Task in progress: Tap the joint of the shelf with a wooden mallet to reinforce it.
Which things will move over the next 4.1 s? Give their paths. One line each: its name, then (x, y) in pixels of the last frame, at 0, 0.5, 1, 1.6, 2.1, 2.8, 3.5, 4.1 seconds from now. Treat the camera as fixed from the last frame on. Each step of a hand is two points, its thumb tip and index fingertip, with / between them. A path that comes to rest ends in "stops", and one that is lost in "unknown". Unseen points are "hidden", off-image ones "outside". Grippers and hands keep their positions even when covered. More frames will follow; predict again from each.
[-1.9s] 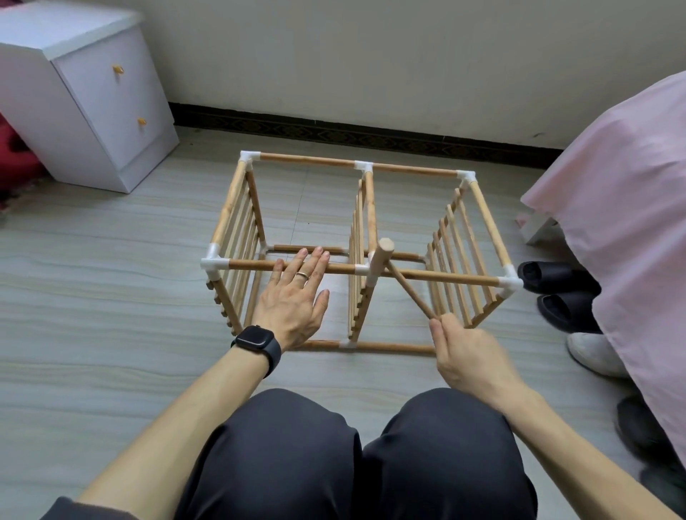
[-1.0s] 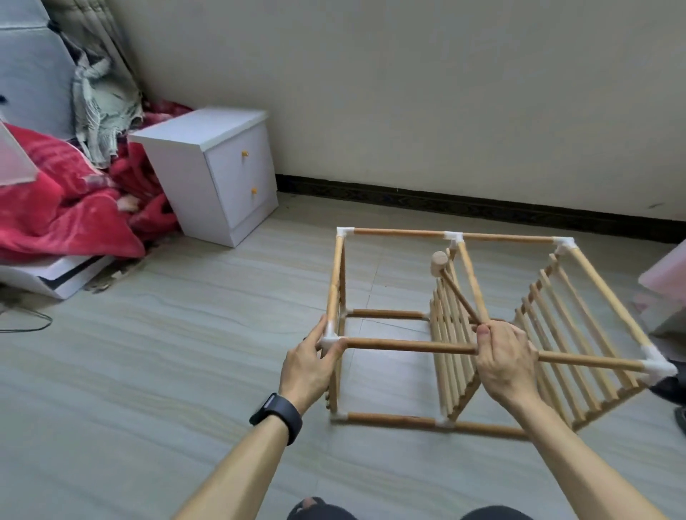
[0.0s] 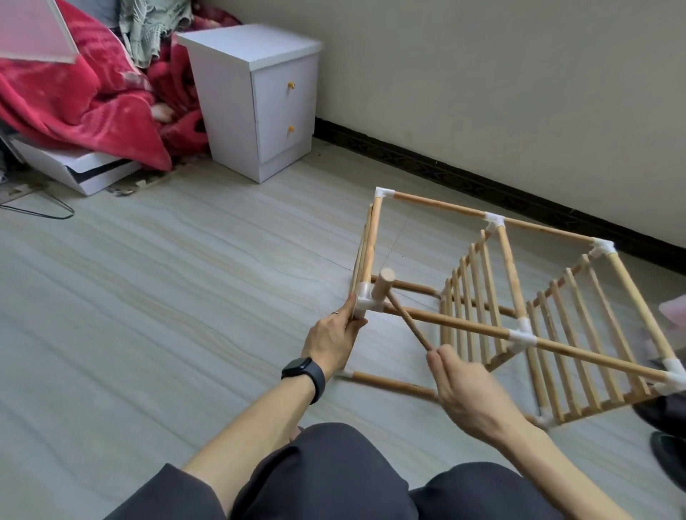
wooden slatted shelf: (495, 306) (496, 307) (494, 307) (490, 309) (477, 318) (487, 328) stops
wooden mallet (handle): (409, 319) (405, 322) (403, 317) (455, 259) (500, 310) (396, 294) (391, 274) (403, 261)
cylindrical wooden mallet head: (383, 284) (372, 285) (366, 284) (445, 225) (470, 279) (361, 264) (355, 243) (379, 214)
left hand: (359, 316)/(353, 285) (358, 315)/(353, 285) (363, 315)/(359, 286) (385, 274)/(384, 275) (417, 328)/(424, 311) (352, 297)/(346, 274) stops
right hand: (428, 350)/(433, 371) (429, 353)/(434, 374) (431, 346)/(438, 369) (459, 293)/(440, 311) (526, 330)/(518, 362) (419, 316)/(422, 335) (422, 296)/(419, 321) (418, 302)/(415, 323)

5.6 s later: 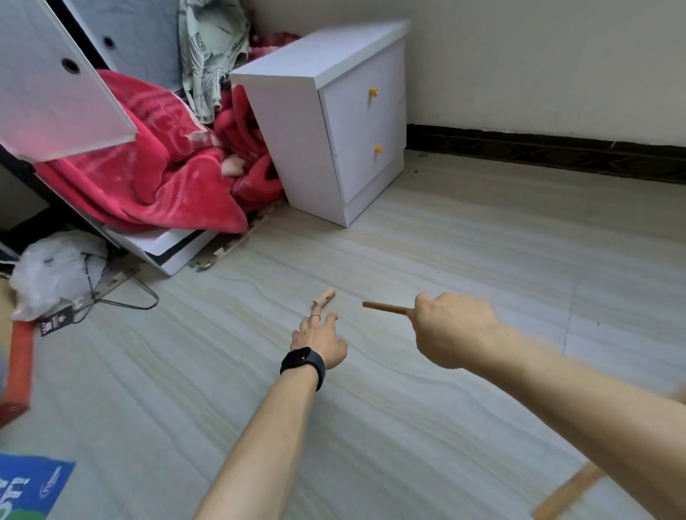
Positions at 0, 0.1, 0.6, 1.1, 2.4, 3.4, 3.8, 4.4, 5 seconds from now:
wooden slatted shelf: (600, 477) (600, 477) (600, 477) (600, 477) (600, 477) (600, 477) outside outside outside
wooden mallet (handle): (392, 309) (390, 317) (381, 358) (397, 340) hidden hidden hidden hidden hidden
cylindrical wooden mallet head: (325, 297) (325, 297) (305, 279) (343, 336) hidden hidden hidden hidden hidden
left hand: (339, 338)/(335, 315) (332, 329)/(326, 306) (308, 288)/(299, 272) (346, 314)/(347, 332) unknown
right hand: (417, 309)/(426, 313) (416, 319)/(418, 319) (402, 371)/(408, 381) (423, 344)/(424, 360) unknown

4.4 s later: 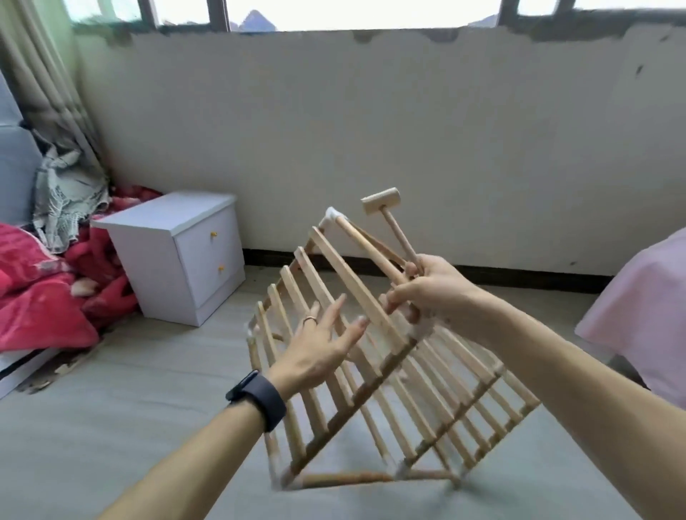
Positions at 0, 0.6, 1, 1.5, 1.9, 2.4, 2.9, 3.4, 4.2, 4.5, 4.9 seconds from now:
wooden slatted shelf: (381, 370) (390, 351) (399, 351) (391, 357) (391, 357) (391, 357) (391, 357) (391, 357) (391, 357) (360, 366) (322, 366)
wooden mallet (handle): (401, 236) (517, 271) (519, 294) (575, 272) (566, 247) (545, 296) (533, 329) (608, 382) (575, 355) (531, 327) (484, 295)
cylindrical wooden mallet head: (381, 201) (520, 236) (467, 275) (543, 324) (526, 294) (516, 340) (450, 301) (543, 332) (516, 313) (502, 289) (446, 262)
left hand: (362, 317)/(345, 288) (423, 296)/(415, 259) (431, 302)/(426, 267) (430, 303)/(427, 267) (430, 304)/(425, 266) (432, 305)/(426, 271) (463, 300)/(460, 295) (484, 350)/(472, 310) (471, 332)/(462, 329) (382, 332)/(398, 304) (381, 305)/(371, 291)
right hand: (389, 300)/(402, 276) (473, 300)/(495, 297) (556, 290)/(556, 293) (587, 181)/(592, 227) (572, 172)/(590, 210) (538, 238)/(552, 273) (589, 318)/(569, 322) (659, 414)/(666, 457) (626, 385)/(632, 425) (559, 352)/(542, 378) (510, 313)/(500, 339)

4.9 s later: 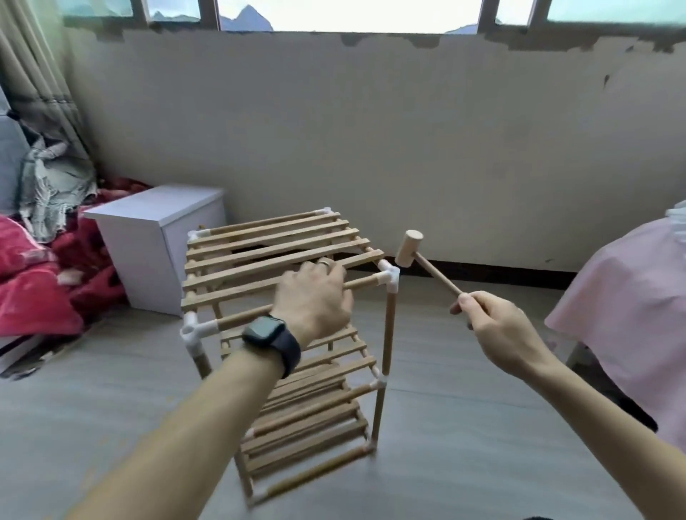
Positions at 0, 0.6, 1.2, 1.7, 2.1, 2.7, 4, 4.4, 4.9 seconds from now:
wooden slatted shelf: (298, 343) (295, 337) (295, 337) (294, 337) (280, 344) (265, 345) (278, 349) (278, 342) (285, 351)
wooden mallet (handle): (441, 277) (432, 268) (433, 273) (429, 274) (406, 223) (327, 212) (443, 288) stops
cylindrical wooden mallet head: (408, 248) (396, 252) (398, 256) (389, 254) (357, 257) (317, 273) (403, 338) (389, 282) (401, 263)
left hand: (349, 285)/(342, 274) (377, 300)/(368, 272) (372, 304)/(368, 273) (380, 298)/(371, 283) (295, 289)/(295, 314) (285, 296)/(290, 307) (202, 273)/(207, 277) (374, 267)/(364, 246) (361, 287)/(368, 261)
right hand: (462, 293)/(453, 315) (457, 274)/(464, 299) (458, 281)/(473, 305) (448, 283)/(448, 284) (426, 188)/(411, 203) (311, 139)/(323, 171) (485, 217)/(445, 243) (464, 281)/(444, 286) (468, 298)/(456, 306)

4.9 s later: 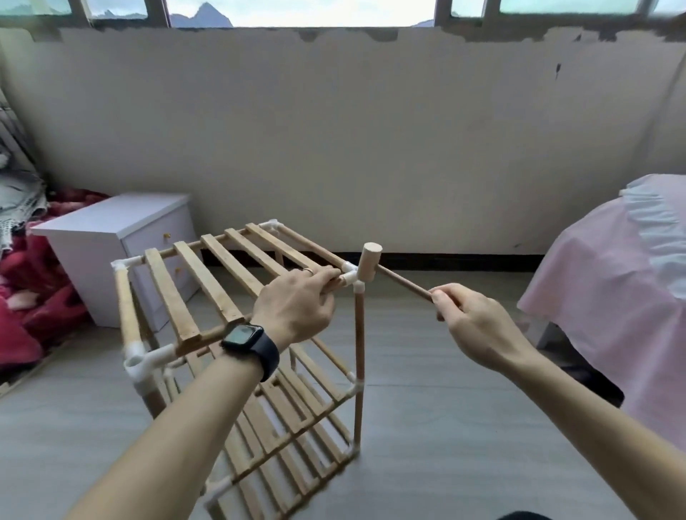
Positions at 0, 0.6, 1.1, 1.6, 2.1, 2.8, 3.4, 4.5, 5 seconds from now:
wooden slatted shelf: (255, 362) (254, 374) (254, 374) (254, 374) (254, 374) (254, 374) (207, 390) (326, 345) (318, 343)
wooden mallet (handle): (407, 283) (415, 208) (413, 237) (396, 283) (399, 272) (386, 255) (268, 265) (408, 247) (458, 252)
cylindrical wooden mallet head: (369, 262) (388, 167) (388, 203) (364, 265) (362, 258) (358, 231) (232, 240) (387, 216) (432, 219)
left hand: (331, 288)/(337, 262) (322, 297)/(322, 261) (321, 304)/(324, 264) (323, 311)/(326, 268) (325, 314)/(327, 272) (336, 324)/(333, 281) (238, 325)/(244, 321) (299, 291)/(284, 269) (313, 288)/(289, 262)
right hand: (438, 292)/(426, 301) (436, 242)/(428, 255) (432, 267)/(424, 274) (421, 283)/(417, 296) (428, 278)/(424, 295) (409, 265)/(399, 283) (292, 274)/(288, 292) (424, 267)/(413, 282) (480, 273)/(469, 289)

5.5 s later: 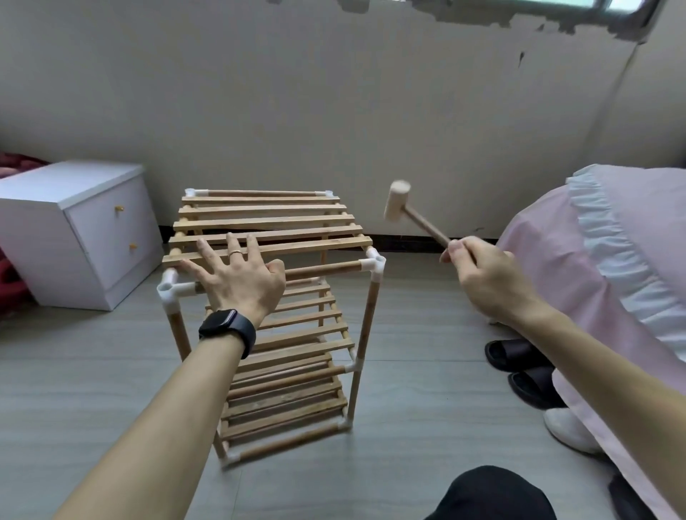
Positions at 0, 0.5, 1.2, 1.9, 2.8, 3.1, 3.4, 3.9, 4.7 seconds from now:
wooden mallet (handle): (428, 226) (421, 232) (396, 252) (411, 266) (433, 334) (438, 434) (448, 471) (447, 470) hidden
cylindrical wooden mallet head: (397, 201) (394, 199) (370, 227) (385, 242) (420, 302) (427, 408) (439, 442) (439, 443) hidden
left hand: (271, 260)/(247, 235) (271, 259)/(247, 233) (296, 260)/(285, 232) (295, 263)/(281, 238) (348, 345)/(362, 307) (356, 369)/(346, 333) (345, 390)/(336, 351) (340, 395)/(338, 353) (195, 234)/(172, 250)
right hand: (455, 240)/(448, 264) (442, 259)/(442, 276) (412, 265)/(410, 282) (433, 274)/(431, 300) (446, 355)/(433, 366) (449, 457)/(444, 462) (452, 502)/(455, 494) (443, 503)/(454, 484) (350, 226)/(355, 253)

